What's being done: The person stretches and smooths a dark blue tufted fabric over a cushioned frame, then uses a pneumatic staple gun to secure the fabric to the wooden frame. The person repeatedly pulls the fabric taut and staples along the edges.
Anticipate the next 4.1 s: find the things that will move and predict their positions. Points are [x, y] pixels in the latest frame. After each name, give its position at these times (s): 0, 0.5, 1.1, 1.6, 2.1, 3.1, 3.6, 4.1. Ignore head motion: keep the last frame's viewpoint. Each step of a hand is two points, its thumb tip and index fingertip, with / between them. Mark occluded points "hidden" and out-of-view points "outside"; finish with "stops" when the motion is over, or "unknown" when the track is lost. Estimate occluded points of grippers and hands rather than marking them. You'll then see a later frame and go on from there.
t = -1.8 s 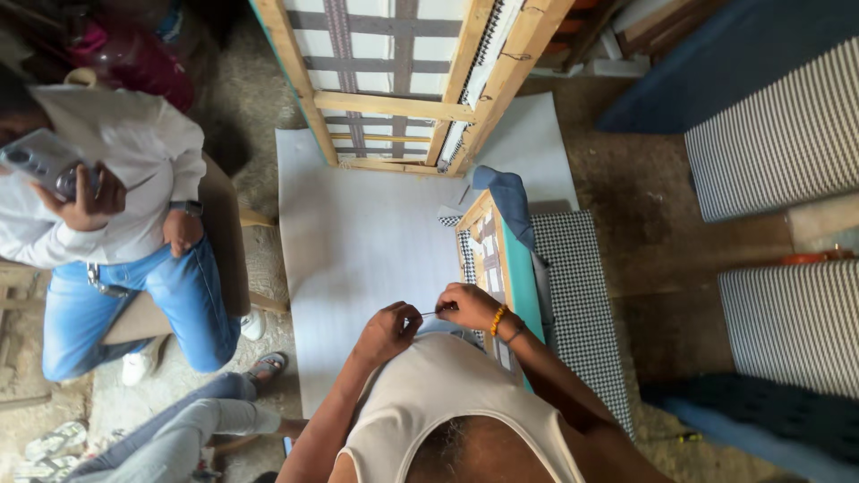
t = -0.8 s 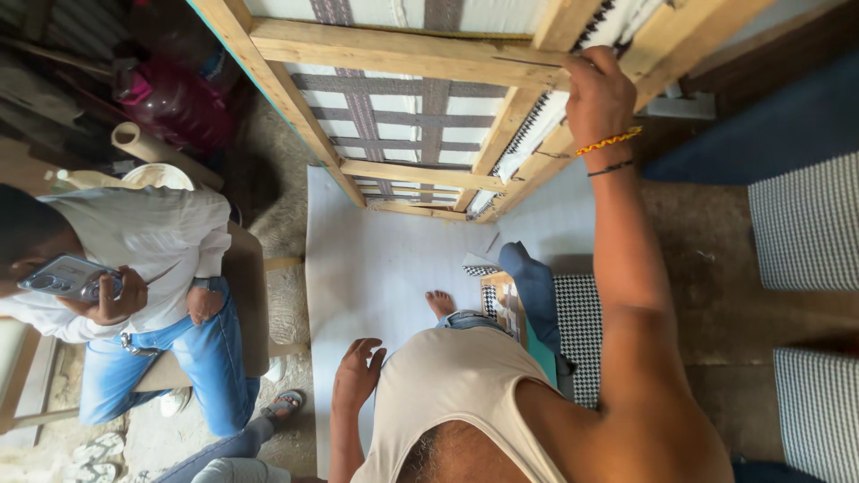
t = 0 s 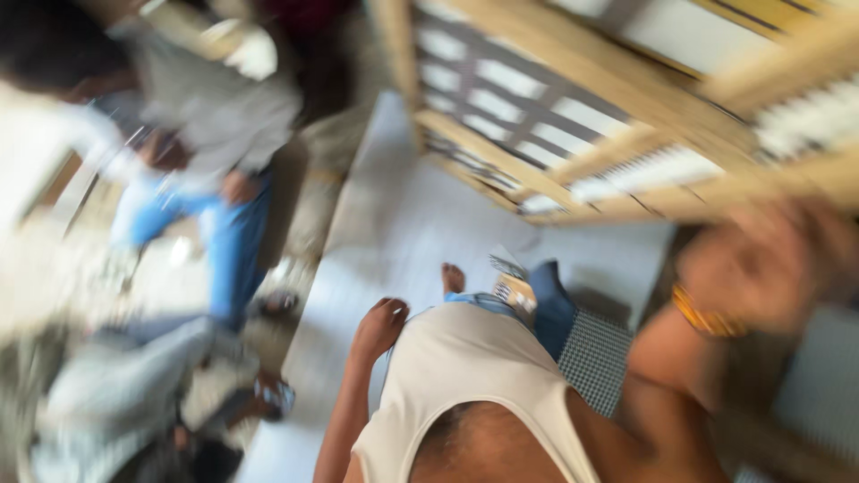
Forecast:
dark blue tufted fabric: [552, 306] [552, 306] [552, 306] [552, 306] [552, 306] outside [496, 450] [478, 451]
left hand: [414, 305]/[413, 302] [438, 294]/[435, 302] [409, 349]/[408, 350] outside [521, 464]/[530, 452] [518, 475]/[524, 433] [474, 452]/[482, 444] [485, 396]/[486, 396]
right hand: [743, 212]/[762, 197] [416, 251]/[401, 246] [401, 292]/[384, 290] [284, 420]/[268, 420] [365, 408]/[367, 409] [469, 478]/[469, 475] [495, 476]/[478, 452] [481, 444]/[462, 430]

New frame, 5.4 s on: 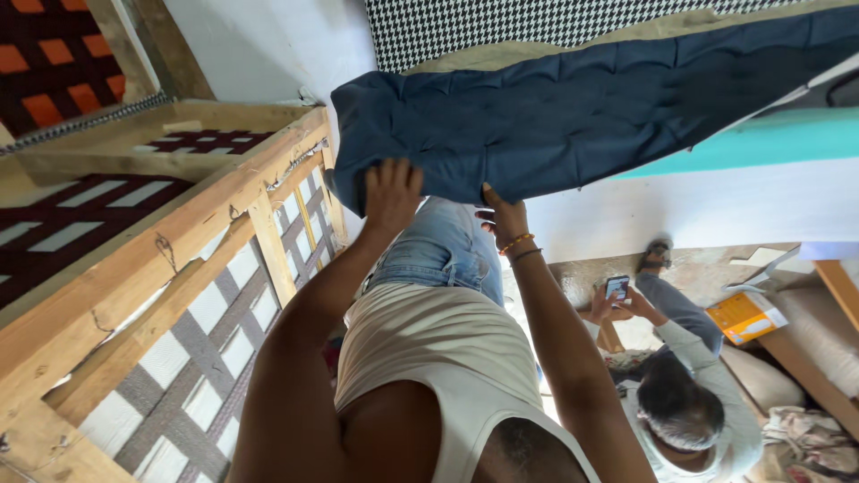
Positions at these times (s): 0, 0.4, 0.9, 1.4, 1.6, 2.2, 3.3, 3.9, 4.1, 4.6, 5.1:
dark blue tufted fabric: [564, 118] [545, 114] [546, 111] [516, 75] [509, 64] [489, 76] [522, 107] [532, 106] [549, 114] [555, 116] [547, 102]
left hand: [425, 188]/[420, 165] [390, 176]/[388, 174] [395, 213]/[393, 215] [377, 195]/[383, 180] [358, 145]/[364, 136] [329, 174]/[331, 174] [437, 205]/[433, 162] [439, 205]/[436, 163] [444, 201]/[435, 169] [511, 198]/[510, 154] [515, 179]/[512, 140]
right hand: [483, 177]/[482, 184] [480, 170]/[478, 188] [485, 188]/[482, 206] [406, 164]/[409, 181] [404, 136]/[407, 147] [429, 176]/[428, 184] [416, 215]/[421, 222] [509, 204]/[498, 216] [493, 199]/[489, 220] [599, 176]/[589, 200] [596, 134]/[589, 158]

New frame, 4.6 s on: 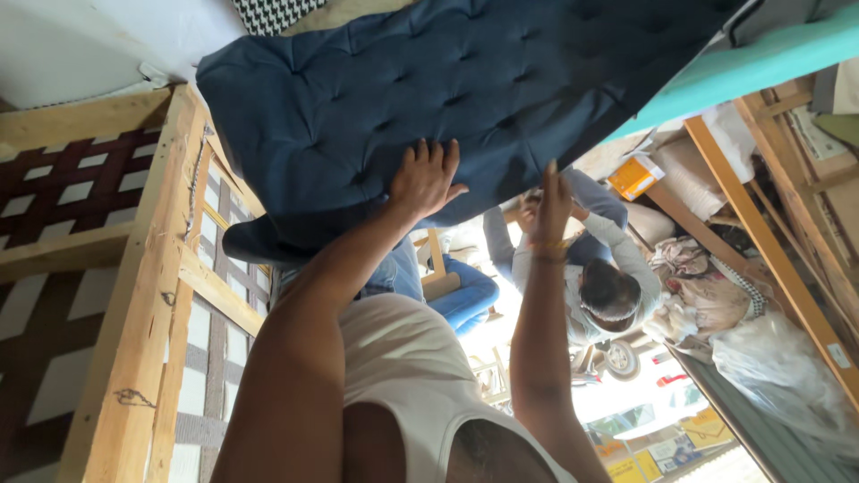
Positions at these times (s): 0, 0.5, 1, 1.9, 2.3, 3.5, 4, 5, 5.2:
dark blue tufted fabric: [490, 94] [483, 88] [515, 80] [527, 70] [584, 79] [632, 44] [656, 33] [686, 37] [686, 43]
left hand: [464, 189]/[452, 142] [466, 174]/[453, 130] [483, 181]/[466, 130] [526, 171]/[556, 133] [527, 174]/[549, 140] [610, 128]/[614, 84] [627, 121]/[610, 87] [681, 108]/[697, 59] [676, 111]/[693, 64]
right hand: [546, 161]/[537, 179] [540, 124]/[536, 147] [518, 158]/[512, 167] [618, 78]/[617, 100] [609, 127]/[596, 141] [702, 67]/[697, 69] [662, 101]/[652, 121] [750, 54]/[747, 60] [752, 87]/[743, 76]

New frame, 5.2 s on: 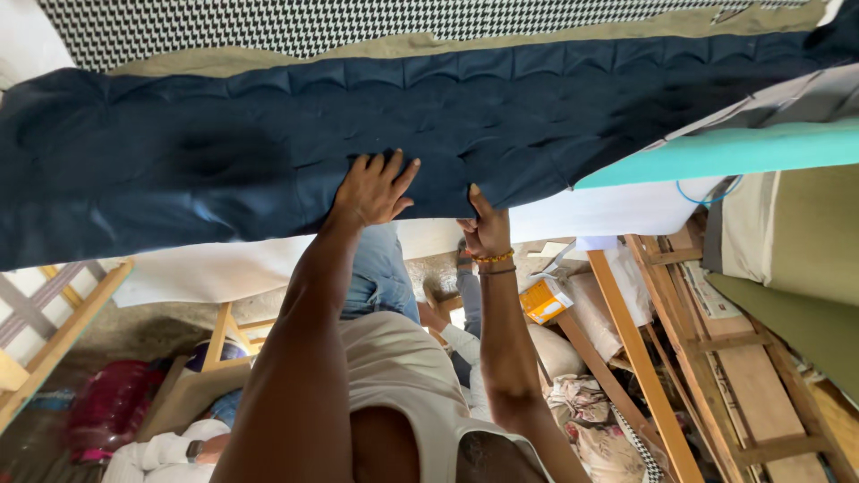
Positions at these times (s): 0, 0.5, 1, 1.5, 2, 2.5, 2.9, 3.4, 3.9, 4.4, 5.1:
dark blue tufted fabric: [403, 134] [429, 131] [454, 125] [450, 119] [438, 125] [415, 122] [397, 117] [410, 106] [428, 106] [419, 115] [451, 114]
left hand: [413, 201]/[420, 157] [434, 199]/[431, 154] [482, 205]/[486, 161] [491, 204]/[494, 162] [487, 204]/[491, 163] [486, 194]/[487, 181] [496, 169]/[487, 158] [486, 186]/[493, 177] [492, 213]/[497, 199] [552, 184]/[556, 158] [571, 174]/[570, 169]
right hand: [472, 189]/[476, 180] [453, 189]/[455, 193] [558, 181]/[548, 194] [563, 184]/[566, 173] [533, 199]/[536, 190] [527, 196]/[561, 163] [504, 166]/[501, 156] [521, 178]/[512, 164] [517, 211]/[511, 196] [529, 229]/[521, 212] [611, 165]/[598, 154]

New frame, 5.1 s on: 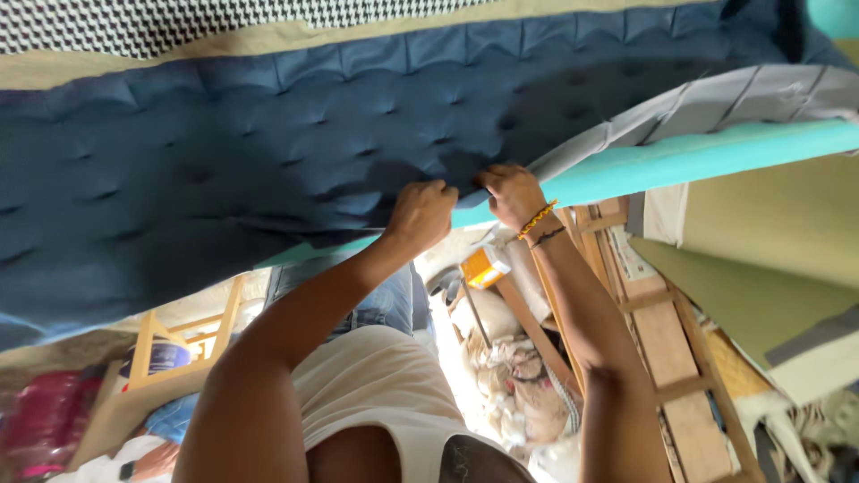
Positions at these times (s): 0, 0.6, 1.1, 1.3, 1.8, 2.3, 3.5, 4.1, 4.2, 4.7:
dark blue tufted fabric: [309, 148] [359, 157] [378, 137] [374, 139] [394, 145] [410, 143] [446, 108] [442, 131] [453, 128] [488, 122]
left hand: [449, 206]/[449, 200] [465, 212]/[468, 191] [512, 205]/[516, 185] [505, 197]/[509, 196] [510, 234]/[513, 220] [602, 189]/[598, 165] [585, 157]/[572, 157] [591, 223]/[585, 217] [640, 180]/[630, 166] [678, 204]/[667, 161]
right hand: [493, 190]/[480, 179] [480, 217]/[474, 211] [532, 195]/[520, 185] [553, 176]/[546, 168] [549, 228]/[543, 212] [552, 232]/[551, 223] [592, 156]/[586, 151] [591, 231]/[590, 219] [586, 231]/[585, 220] [684, 189]/[687, 147]

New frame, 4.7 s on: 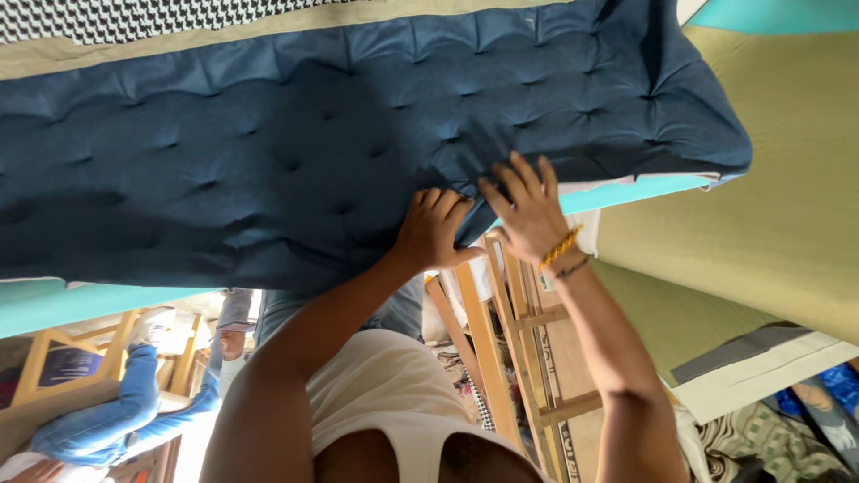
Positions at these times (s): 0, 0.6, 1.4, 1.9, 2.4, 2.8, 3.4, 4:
dark blue tufted fabric: [228, 168] [270, 164] [356, 178] [374, 161] [388, 142] [402, 135] [448, 132] [499, 130]
left hand: [478, 253]/[468, 204] [468, 251]/[468, 250] [525, 203]/[524, 167] [542, 212]/[553, 181] [544, 243]/[539, 237] [598, 201]/[600, 161] [636, 204]/[635, 185] [651, 204]/[650, 176]
right hand: [497, 232]/[491, 188] [528, 226]/[513, 221] [555, 232]/[549, 217] [610, 186]/[592, 168] [583, 216]/[583, 211] [603, 222]/[611, 227] [688, 184]/[683, 169] [660, 213]/[665, 202]

